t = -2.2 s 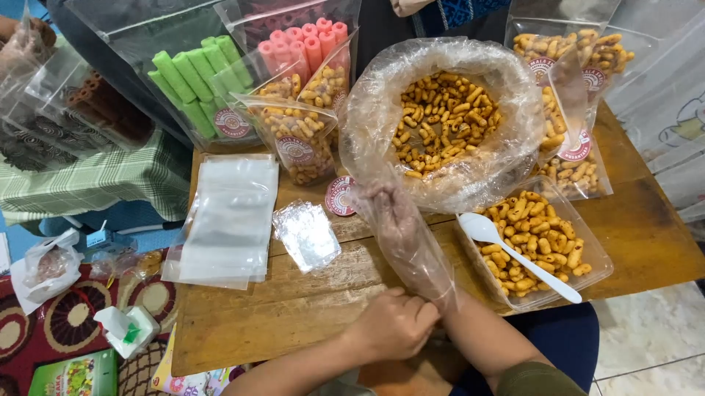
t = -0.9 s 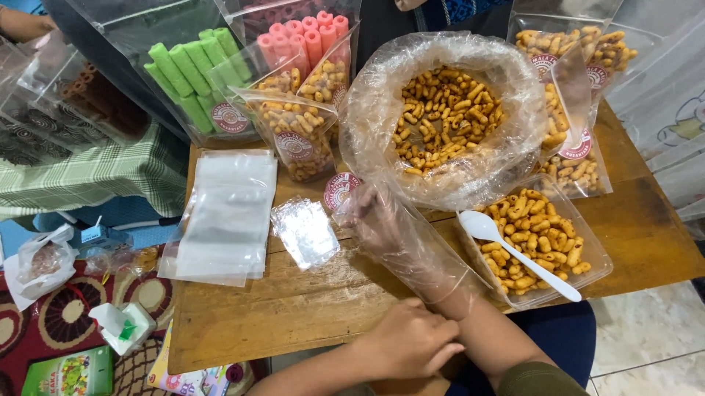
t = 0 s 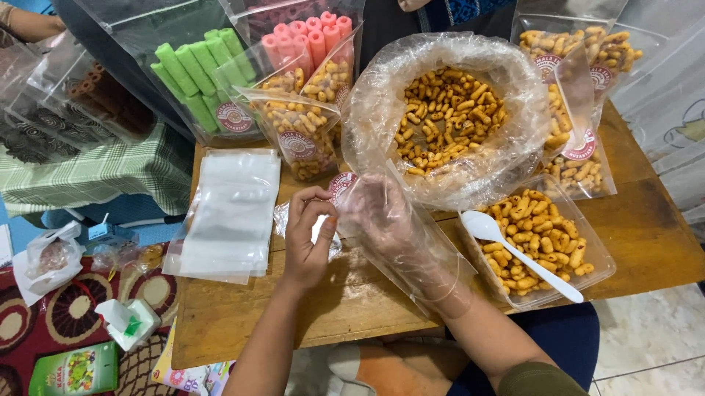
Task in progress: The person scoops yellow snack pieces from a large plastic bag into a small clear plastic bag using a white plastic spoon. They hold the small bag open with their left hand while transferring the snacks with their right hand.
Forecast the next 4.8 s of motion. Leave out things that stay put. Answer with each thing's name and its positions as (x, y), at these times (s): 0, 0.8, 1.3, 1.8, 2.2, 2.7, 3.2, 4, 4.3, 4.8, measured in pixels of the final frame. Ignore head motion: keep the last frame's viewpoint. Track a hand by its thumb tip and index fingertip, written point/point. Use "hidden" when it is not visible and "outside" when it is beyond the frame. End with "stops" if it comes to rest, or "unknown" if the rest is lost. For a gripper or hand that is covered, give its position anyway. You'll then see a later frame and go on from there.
small clear plastic bag: (399, 242) (364, 226) (339, 189) (384, 270) (399, 251) (410, 240) stops
white plastic spoon: (520, 255) (520, 255) (520, 255) (520, 255) (520, 255) (519, 253) (567, 240) (545, 224) (536, 226) (547, 216)
left hand: (332, 213)/(336, 218) (276, 197)/(285, 209) (291, 214)/(245, 206) (422, 297)/(438, 259) (422, 284)/(428, 219) (443, 273)/(437, 197) (431, 271)/(436, 204) (433, 270)/(434, 206) stops
right hand: (350, 220)/(359, 180) (336, 244)/(317, 199) (365, 245)/(344, 217) (393, 278)/(385, 257) (477, 296)/(471, 273) (537, 278)/(528, 244) (579, 260)/(585, 231) (575, 221)/(618, 184) (619, 210)/(622, 190) (666, 238)/(655, 190)

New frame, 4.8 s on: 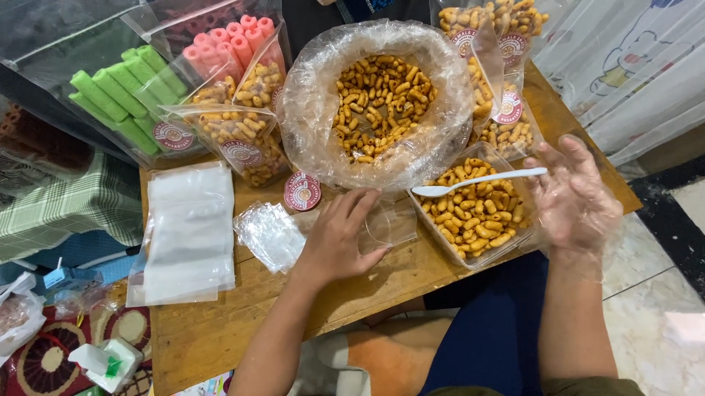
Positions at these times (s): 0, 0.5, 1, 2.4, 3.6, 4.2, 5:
white plastic spoon: (478, 180) (470, 172) (584, 208) (553, 192) (567, 211) (526, 200) (553, 195)
left hand: (389, 247)/(381, 192) (385, 253)/(380, 194) (389, 245)/(377, 190) (409, 256)/(397, 200) (409, 253)/(388, 197) stops
right hand: (575, 182)/(564, 141) (476, 162)/(476, 149) (629, 198)/(635, 191) (619, 186)/(599, 187) (616, 194)/(622, 193) (556, 183)/(573, 182) (609, 184)/(621, 189)

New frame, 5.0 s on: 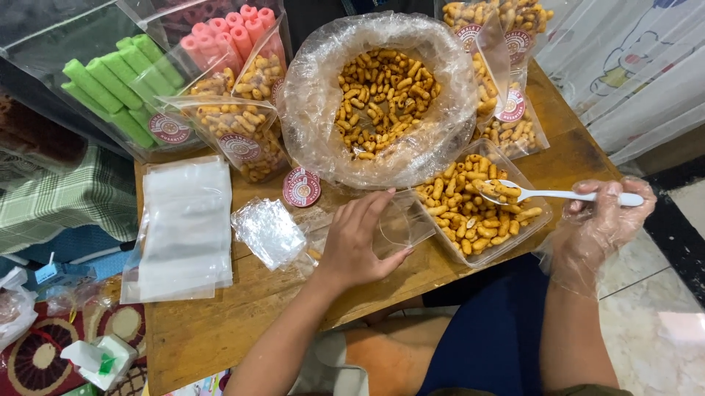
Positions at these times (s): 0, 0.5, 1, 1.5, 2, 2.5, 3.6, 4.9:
white plastic spoon: (556, 194) (481, 200) (574, 189) (536, 187) (524, 186) (547, 184) (565, 186) (536, 183)
right hand: (613, 183)/(624, 189) (525, 176)/(545, 173) (618, 173)/(624, 174) (576, 163)/(577, 161) (554, 168)/(566, 169) (598, 165)/(607, 173) (608, 166)/(614, 166) (598, 162)/(604, 168)

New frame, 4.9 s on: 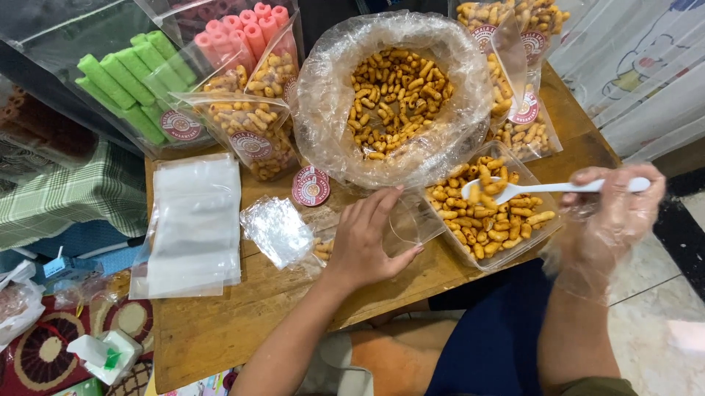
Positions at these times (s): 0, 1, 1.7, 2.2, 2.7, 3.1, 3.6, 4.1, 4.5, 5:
white plastic spoon: (553, 187) (552, 168) (550, 173) (542, 184) (538, 183) (555, 181) (472, 210) (554, 202) (530, 199) (500, 200)
right hand: (618, 167)/(625, 172) (586, 170)/(591, 171) (594, 172)/(595, 173) (592, 164)/(591, 171) (585, 164)/(586, 169) (623, 163)/(623, 171) (521, 201)/(525, 186) (604, 174)/(618, 168) (572, 174)/(581, 169) (532, 180)/(543, 173)

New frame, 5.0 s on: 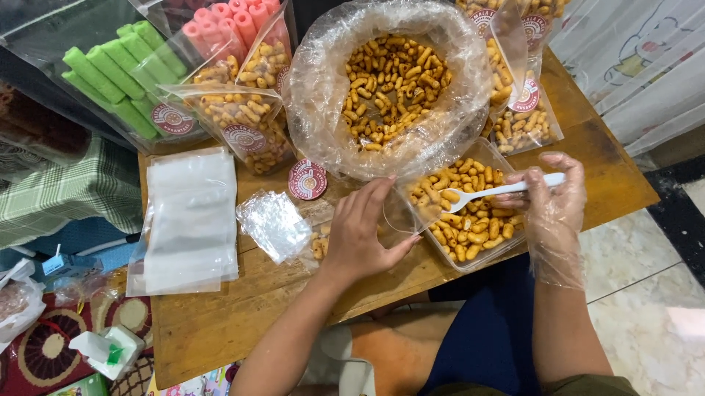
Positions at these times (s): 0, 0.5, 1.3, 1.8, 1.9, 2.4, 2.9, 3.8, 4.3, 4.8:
white plastic spoon: (499, 190) (542, 177) (577, 191) (534, 184) (535, 182) (541, 180) (495, 182) (513, 195) (532, 185) (464, 197)
right hand: (533, 169)/(544, 162) (604, 151)/(619, 150) (617, 170)/(625, 166) (568, 163)/(577, 160) (571, 160)/(582, 159) (597, 159)/(606, 157) (547, 161)/(565, 144) (547, 170)/(559, 164) (585, 161)/(601, 160) (502, 190)/(522, 164)

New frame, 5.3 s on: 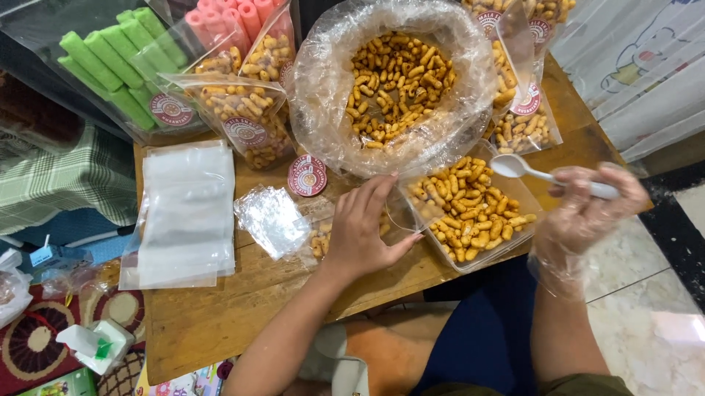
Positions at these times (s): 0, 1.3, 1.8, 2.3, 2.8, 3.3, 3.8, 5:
white plastic spoon: (552, 178) (525, 177) (518, 175) (535, 188) (563, 185) (512, 177) (518, 175) (459, 193)
right hand: (589, 177)/(604, 173) (571, 158)/(586, 151) (583, 156)/(594, 145) (592, 185)/(601, 178) (620, 188)/(630, 182) (543, 157)/(548, 153) (549, 155)/(556, 151) (494, 176)/(502, 159)

